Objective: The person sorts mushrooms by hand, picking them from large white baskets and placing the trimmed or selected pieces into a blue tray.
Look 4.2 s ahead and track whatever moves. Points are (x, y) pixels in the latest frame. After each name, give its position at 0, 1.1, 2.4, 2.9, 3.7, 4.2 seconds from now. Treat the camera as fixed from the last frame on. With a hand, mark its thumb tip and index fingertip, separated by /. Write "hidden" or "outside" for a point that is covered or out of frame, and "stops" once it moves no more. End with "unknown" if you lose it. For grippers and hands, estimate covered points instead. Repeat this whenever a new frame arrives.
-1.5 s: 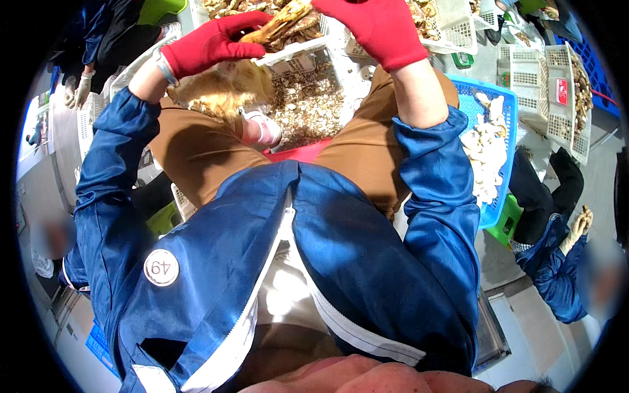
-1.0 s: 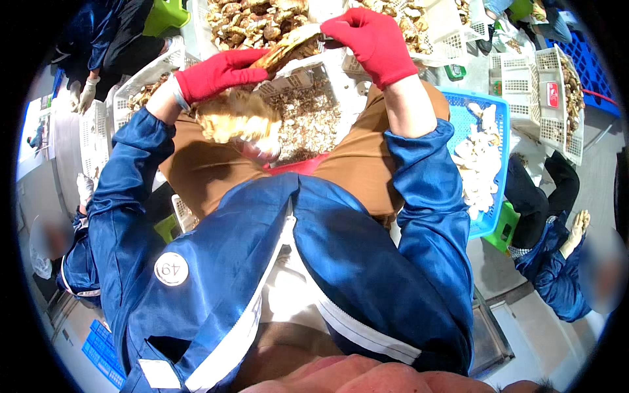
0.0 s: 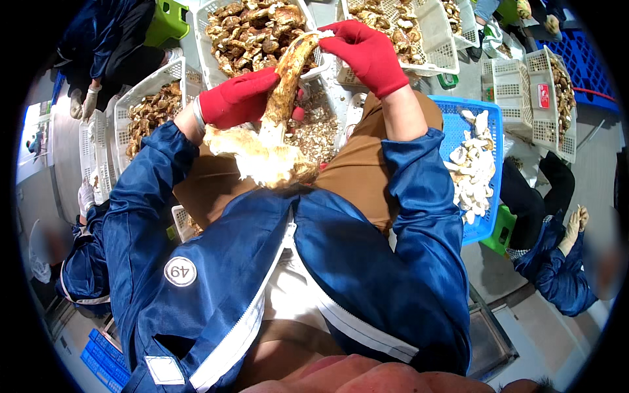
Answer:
large mushroom with ragged cap and long stem: (271, 134) (257, 137) (394, 35) (401, 26) stops
small metal knife: (325, 34) (334, 43) hidden (378, 72) (344, 69) (344, 78)
left hand: (274, 72)/(303, 79) (275, 74)/(328, 74) (373, 10)/(371, 17) (301, 106)/(297, 115) (293, 140)/(290, 148) (290, 89)/(302, 75)
right hand: (326, 44)/(326, 37) (343, 43)/(338, 40) (314, 122)/(323, 130) (374, 84)/(375, 76) (348, 75)/(344, 70) (339, 86)/(341, 80)

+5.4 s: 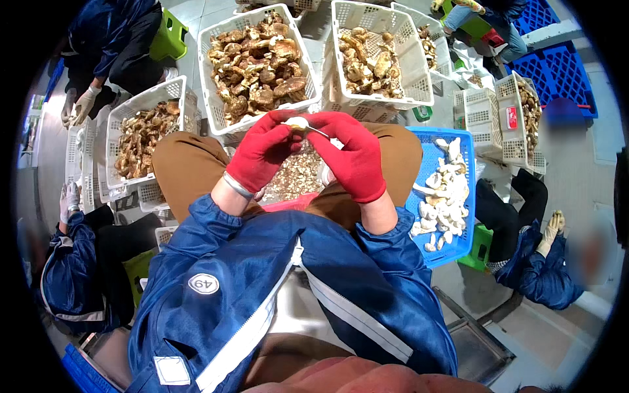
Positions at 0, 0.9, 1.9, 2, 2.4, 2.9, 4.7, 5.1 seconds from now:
small metal knife: (318, 132) (309, 135) (351, 120) (346, 119) (317, 136) (337, 125) hidden hidden
small white mushroom piece: (296, 123) (285, 126) (294, 123) (296, 123) (301, 123) (304, 129) hidden (417, 169)
left hand: (284, 126)/(294, 112) (291, 134)/(297, 115) (276, 120)/(300, 111) (280, 121)/(300, 110) (299, 132)/(304, 109) (303, 134)/(308, 114) (434, 178)/(432, 172) (455, 228)/(465, 222)
right hand: (316, 139)/(313, 128) (310, 144)/(307, 132) (345, 127)/(351, 127) (341, 129)/(344, 126) (317, 142)/(321, 137) (331, 132)/(331, 126) (275, 176)/(272, 170) (264, 170)/(261, 164)

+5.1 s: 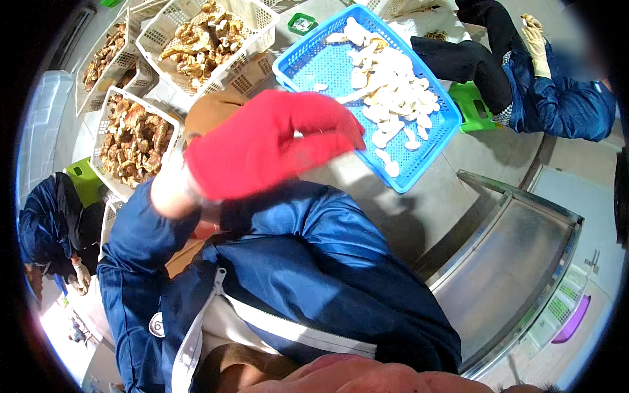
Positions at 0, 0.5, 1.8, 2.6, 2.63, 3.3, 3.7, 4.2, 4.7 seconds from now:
small metal knife: hidden hidden hidden (173, 179) (169, 180) (162, 183) (163, 181) (150, 199) (159, 210)
small mushroom with round brown cap: hidden hidden hidden hidden hidden hidden (124, 174) (151, 198) (162, 215)
left hand: (325, 162)/(350, 132) (345, 365)/(384, 355) (128, 223)/(126, 216) (152, 187)/(151, 184) (151, 184)/(150, 183) (134, 155)/(138, 165) (128, 163)/(124, 170) (153, 205)/(148, 192) (167, 221)/(161, 204)
right hand: (185, 224)/(183, 219) (175, 223)/(173, 216) (154, 237)/(154, 233) (175, 184)/(179, 181) (170, 185)/(175, 184) (163, 191)/(167, 185) (165, 186)/(169, 179) (154, 202)/(155, 197) (163, 214)/(158, 209)

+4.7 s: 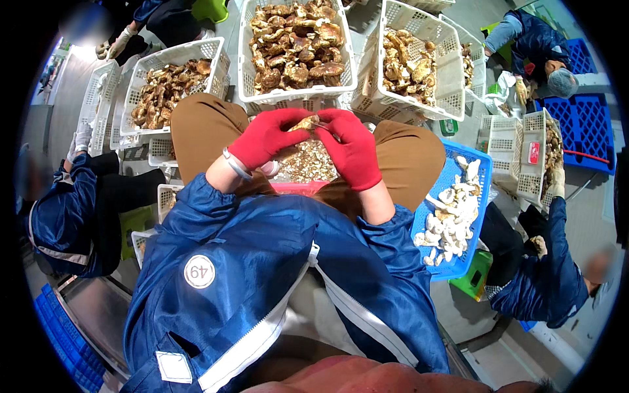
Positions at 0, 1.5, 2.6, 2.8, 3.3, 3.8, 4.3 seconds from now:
small metal knife: (321, 126) (321, 123) (325, 126) (333, 123) (329, 76) (296, 38) hidden
small mushroom with round brown cap: (303, 125) (291, 147) (289, 149) (288, 151) (273, 132) (271, 128) (326, 124)
left hand: (305, 135)/(309, 118) (303, 133)/(312, 119) (310, 124)/(332, 117) (309, 131)/(328, 118) (272, 109)/(290, 101) (273, 99)/(285, 93) (299, 110)/(317, 111)
right hand: (320, 132)/(321, 123) (324, 130)/(323, 121) (332, 130)/(327, 122) (338, 124)/(332, 119) (334, 72)/(339, 76) (302, 36)/(310, 38) (335, 82)/(339, 87)

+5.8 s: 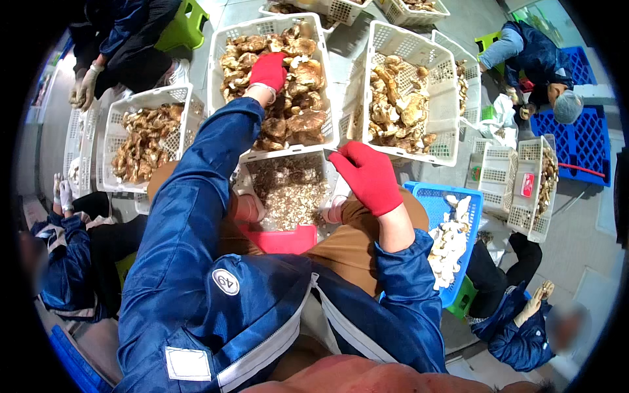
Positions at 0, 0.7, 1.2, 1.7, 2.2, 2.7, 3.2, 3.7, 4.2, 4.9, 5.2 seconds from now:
small metal knife: (331, 150) (316, 165) (305, 176) (298, 219) (295, 228) (302, 219) (305, 216) hidden hidden hidden (309, 202)
mushroom with broad tan cap: (275, 45) (272, 42) (262, 217) (261, 248) (259, 246) (263, 242) (284, 216) (295, 212) (295, 210) (259, 191) (256, 187)
left hand: (282, 68)/(283, 56) (288, 44)/(277, 37) (282, 193)/(292, 172) (288, 234)/(297, 214) (289, 229)/(295, 207) (286, 223)/(296, 203) (285, 216)/(294, 203) (292, 214)/(298, 202) (295, 220)/(296, 199) (290, 210)/(298, 192) (283, 210)/(299, 191)
right hand: (334, 156)/(339, 155) (352, 133)/(355, 138) (318, 187)/(320, 177) (302, 228)/(299, 215) (298, 230)/(297, 216) (304, 224)/(303, 213) (306, 224)/(310, 213) (303, 215)/(308, 204) (309, 217)/(312, 213) (308, 214)/(309, 204) (310, 208)/(312, 200)

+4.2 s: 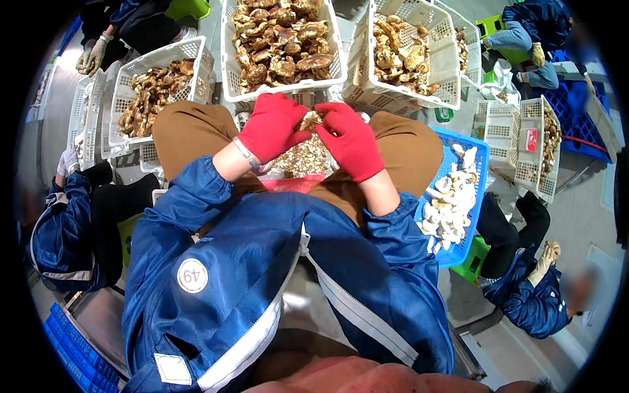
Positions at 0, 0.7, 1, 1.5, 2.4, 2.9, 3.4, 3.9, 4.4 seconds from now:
small metal knife: hidden hidden (319, 117) (324, 120) hidden hidden hidden hidden (328, 81)
mushroom with broad tan cap: (307, 121) (272, 99) (269, 94) (273, 82) (372, 48) (416, 47) (405, 44) stops
brown mushroom with thick stem: hidden hidden hidden hidden hidden hidden outside outside (262, 49)
left hand: (306, 137)/(307, 116) (301, 127)/(309, 106) (294, 126)/(310, 105) (291, 124)/(313, 106) (367, 20)/(365, 23) (400, 33)/(398, 34) (306, 13)/outside outside (248, 41)/(277, 30)
right hand: (320, 127)/(323, 124) (320, 125)/(320, 116) (321, 122)/(323, 117) (325, 121)/(326, 121) (331, 123)/(335, 118) (335, 142)/(336, 129) (333, 136)/(333, 130) (328, 118)/(331, 119) (326, 88)/(327, 82)

